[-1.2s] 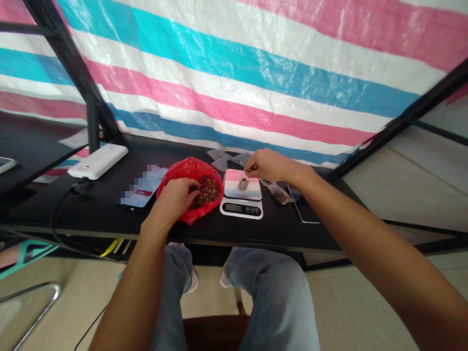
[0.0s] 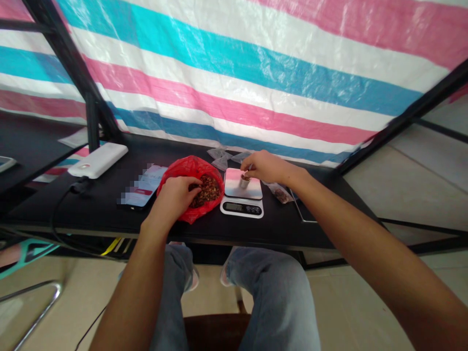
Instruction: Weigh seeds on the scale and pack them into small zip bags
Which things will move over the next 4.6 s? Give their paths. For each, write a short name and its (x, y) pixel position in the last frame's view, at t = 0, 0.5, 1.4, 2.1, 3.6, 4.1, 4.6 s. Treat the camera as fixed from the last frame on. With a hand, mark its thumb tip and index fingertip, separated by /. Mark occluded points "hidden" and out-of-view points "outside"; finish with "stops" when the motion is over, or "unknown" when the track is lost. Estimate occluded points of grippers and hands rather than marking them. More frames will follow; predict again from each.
left hand: (199, 188)/(202, 183) (205, 187)/(209, 184) (252, 168)/(252, 162) (253, 177)/(257, 174) (246, 174)/(252, 167) (248, 172)/(252, 163) (247, 174)/(256, 160)
right hand: (246, 175)/(243, 177) (247, 166)/(241, 168) (271, 169)/(264, 172) (257, 177)/(252, 174) (253, 173)/(248, 172) (251, 171)/(244, 171) (256, 173)/(249, 172)

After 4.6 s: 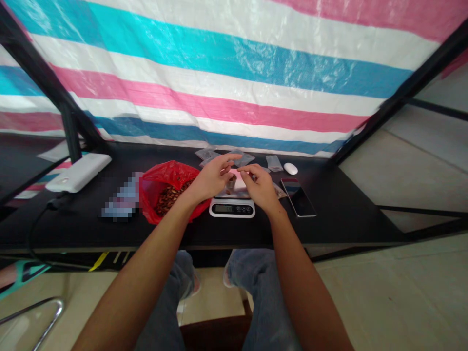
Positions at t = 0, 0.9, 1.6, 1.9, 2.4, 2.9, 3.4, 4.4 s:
left hand: (233, 174)/(242, 158) (209, 182)/(214, 183) (227, 170)/(233, 172) (228, 172)/(232, 175) (227, 172)/(231, 175) (224, 169)/(231, 167) (225, 170)/(231, 168) (222, 168)/(228, 162)
right hand: (243, 172)/(236, 171) (231, 190)/(229, 194) (235, 169)/(232, 174) (235, 170)/(231, 174) (246, 165)/(241, 168) (261, 181)/(257, 168) (263, 172)/(258, 170) (269, 164)/(264, 163)

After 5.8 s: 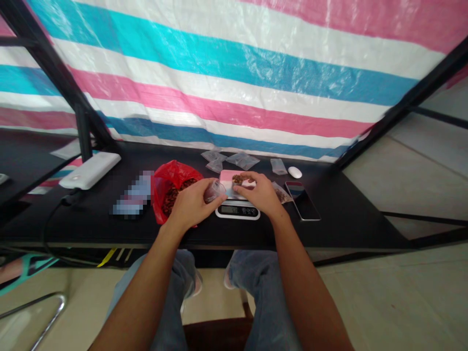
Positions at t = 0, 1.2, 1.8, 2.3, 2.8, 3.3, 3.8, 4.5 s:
small clear plastic cup: (240, 182) (232, 192) (230, 187) (227, 184) (239, 185) hidden hidden hidden
small clear zip bag: (214, 191) (219, 196) (219, 193) (218, 190) (218, 190) (222, 194) (227, 194) (227, 196)
left hand: (224, 195)/(218, 181) (229, 205)/(225, 186) (228, 199)/(224, 186) (229, 194)/(223, 185) (230, 195)/(219, 179) (224, 184)/(219, 191) (222, 183)/(219, 188) (224, 185)/(222, 188)
right hand: (235, 187)/(238, 177) (230, 197)/(223, 189) (224, 188)/(219, 179) (224, 186)/(223, 177) (237, 191)/(234, 174) (237, 184)/(236, 180) (239, 185)/(240, 188) (236, 187)/(236, 191)

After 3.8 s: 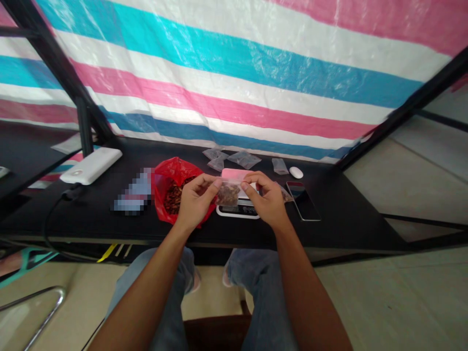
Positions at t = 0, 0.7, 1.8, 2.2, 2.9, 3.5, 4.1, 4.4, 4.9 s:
small clear zip bag: (229, 193) (229, 195) (230, 202) (231, 201) (269, 178) stops
left hand: (225, 182)/(222, 186) (227, 183)/(224, 186) (232, 193)/(232, 195) (229, 192)/(230, 195) (171, 166)/(168, 167) (151, 159)/(153, 162) (139, 156)/(148, 167) (133, 154)/(140, 168) (141, 160)/(147, 168)
right hand: (242, 184)/(243, 187) (239, 186)/(239, 190) (235, 192)/(236, 198) (241, 193)/(243, 198) (238, 190)/(242, 204) (208, 206)/(210, 213) (211, 199)/(217, 199) (210, 190)/(216, 190) (214, 179)/(214, 182)

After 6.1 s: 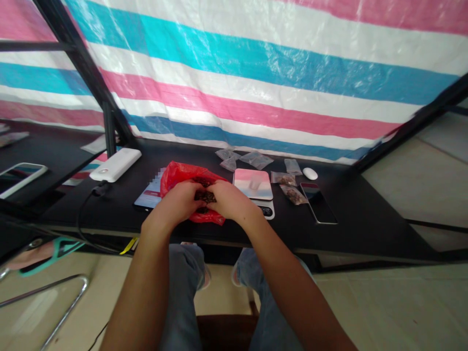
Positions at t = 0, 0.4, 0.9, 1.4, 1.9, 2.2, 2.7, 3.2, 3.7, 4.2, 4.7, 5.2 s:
left hand: (201, 201)/(207, 197) (202, 198)/(207, 194) (205, 200)/(210, 191) (206, 199)/(211, 195) (209, 197)/(213, 195) (208, 195)/(211, 194) (207, 196)/(209, 195) (207, 196)/(210, 195) (207, 196)/(209, 195) (207, 194)/(212, 194) (212, 191)/(215, 191) (248, 170)/(251, 170)
right hand: (209, 203)/(204, 200) (210, 199)/(207, 195) (216, 188)/(213, 192) (220, 187)/(214, 194) (233, 178)/(226, 181) (263, 171)/(256, 177) (259, 179)/(255, 180) (256, 179)/(250, 174) (259, 169)/(248, 165) (243, 183)/(237, 185) (261, 173)/(254, 177) (281, 168)/(275, 167)

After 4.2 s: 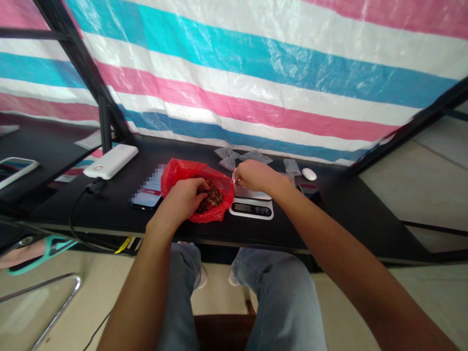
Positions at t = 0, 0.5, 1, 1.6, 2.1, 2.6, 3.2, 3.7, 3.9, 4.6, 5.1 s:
left hand: (206, 193)/(210, 193) (211, 190)/(214, 190) (248, 169)/(251, 169) (259, 174)/(264, 178) (255, 176)/(256, 180) (258, 179)/(261, 178) (256, 179)/(262, 180) (258, 179)/(264, 176) (262, 179)/(265, 176) (215, 197)/(216, 188) (211, 186)/(214, 187)
right hand: (242, 182)/(237, 184) (261, 172)/(254, 177) (281, 168)/(275, 166) (276, 172)/(270, 171) (272, 173)/(266, 172) stops

